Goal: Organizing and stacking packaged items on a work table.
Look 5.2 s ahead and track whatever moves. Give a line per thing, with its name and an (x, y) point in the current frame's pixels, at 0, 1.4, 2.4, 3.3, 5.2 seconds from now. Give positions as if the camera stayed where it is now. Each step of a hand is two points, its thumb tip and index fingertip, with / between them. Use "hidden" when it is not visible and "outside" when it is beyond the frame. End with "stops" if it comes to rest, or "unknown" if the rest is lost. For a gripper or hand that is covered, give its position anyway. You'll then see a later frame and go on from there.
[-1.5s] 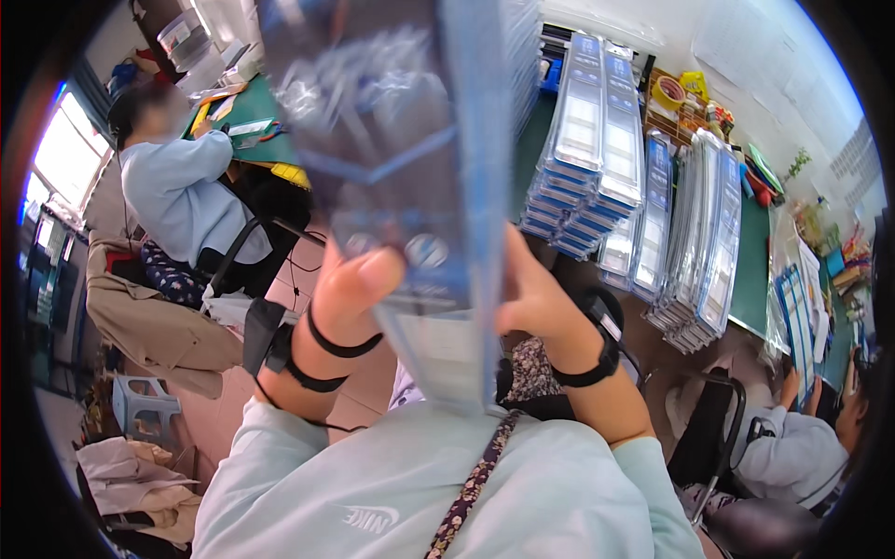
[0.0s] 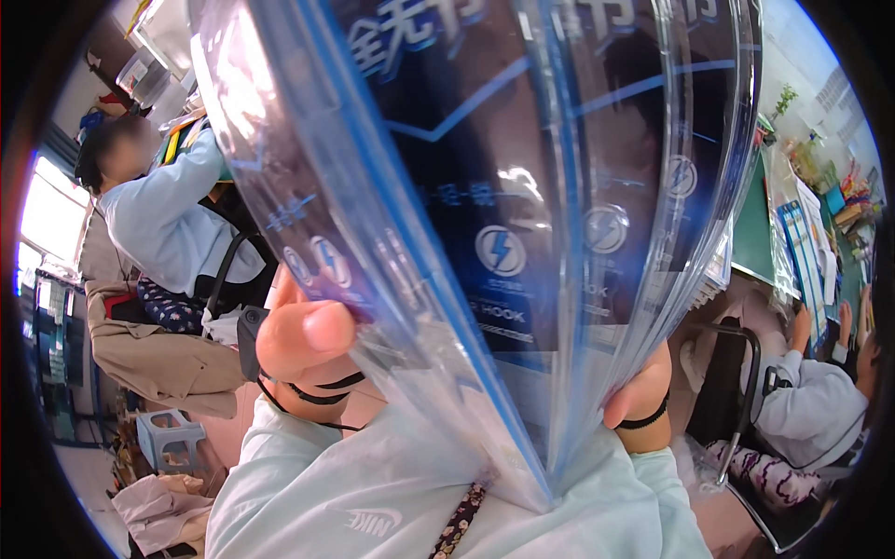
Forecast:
bundle of blue and clear fishing hook packs: (392, 224) hidden (538, 69) (545, 44) (542, 43)
bundle of blue and clear fishing hook packs: (650, 231) (696, 249) (698, 137) (593, 66) (605, 67)
right hand: (607, 449)/(591, 295) (653, 448)/(620, 313) (731, 126)/(697, 116) (601, 51)/(594, 66) (688, 96)/(643, 66)

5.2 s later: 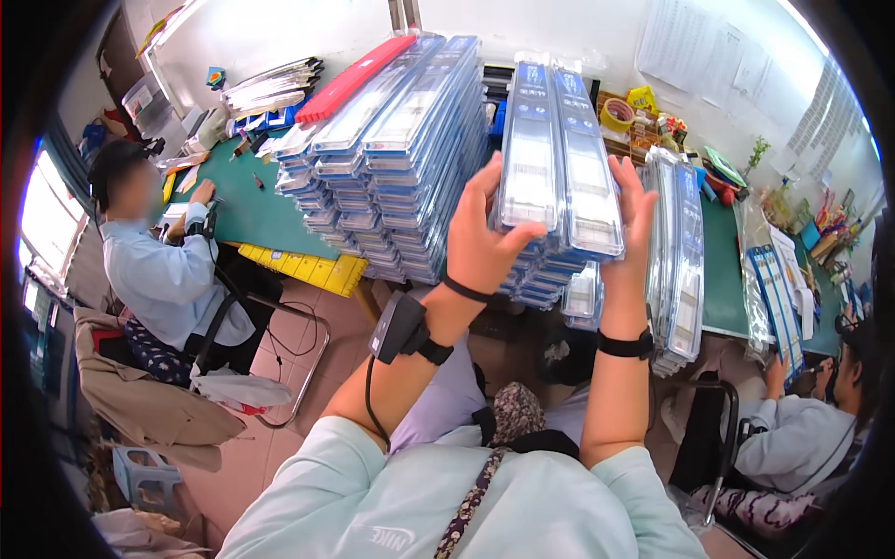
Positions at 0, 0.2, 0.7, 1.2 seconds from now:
left hand: (549, 231)/(497, 164) (546, 224)/(490, 157) (554, 232)/(496, 156) (549, 240)/(475, 156)
right hand: (661, 191)/(621, 159) (640, 258)/(634, 188) (592, 229)/(623, 194) (578, 245)/(621, 210)

